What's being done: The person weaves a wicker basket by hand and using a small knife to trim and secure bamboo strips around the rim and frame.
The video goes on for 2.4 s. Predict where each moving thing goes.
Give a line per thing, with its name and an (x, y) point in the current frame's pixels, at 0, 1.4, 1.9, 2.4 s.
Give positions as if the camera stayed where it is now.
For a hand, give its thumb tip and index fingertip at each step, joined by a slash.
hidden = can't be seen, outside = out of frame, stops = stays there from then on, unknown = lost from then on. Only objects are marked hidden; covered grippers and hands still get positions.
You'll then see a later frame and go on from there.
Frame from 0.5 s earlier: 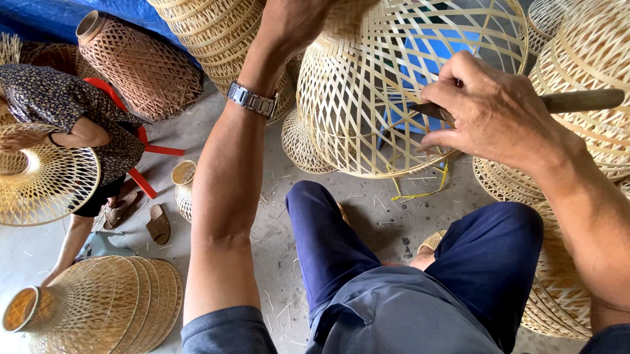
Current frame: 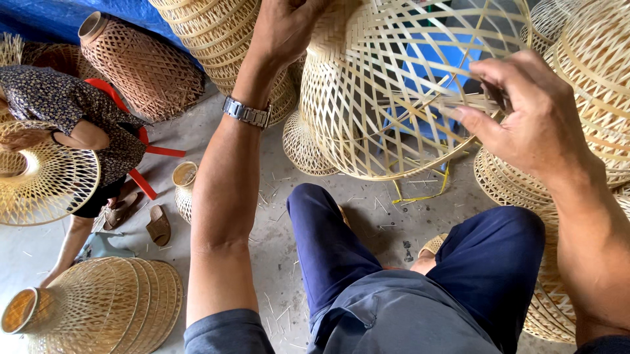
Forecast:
open-weave bamboo basket: (406, 83) (422, 74) (416, 77) (404, 82)
small wooden-handled knife: (498, 98) (497, 156) (494, 154) (510, 130)
left hand: outside (326, 13)/(322, 27) (329, 8)/(329, 16) (321, 10)/(309, 31)
right hand: (452, 113)/(470, 72) (480, 120)/(490, 110) (468, 123)/(478, 106) (472, 132)/(493, 103)

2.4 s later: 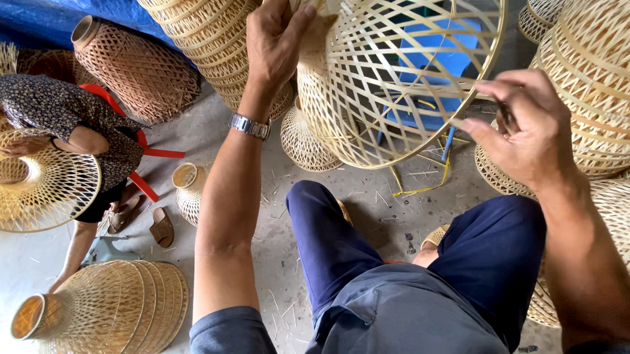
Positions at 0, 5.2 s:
open-weave bamboo basket: (396, 73) (392, 97)
small wooden-handled knife: (505, 116) (486, 169)
left hand: (306, 3)/(296, 26) (326, 9)/(315, 22)
right hand: (466, 121)/(486, 89) (488, 117)/(481, 107)

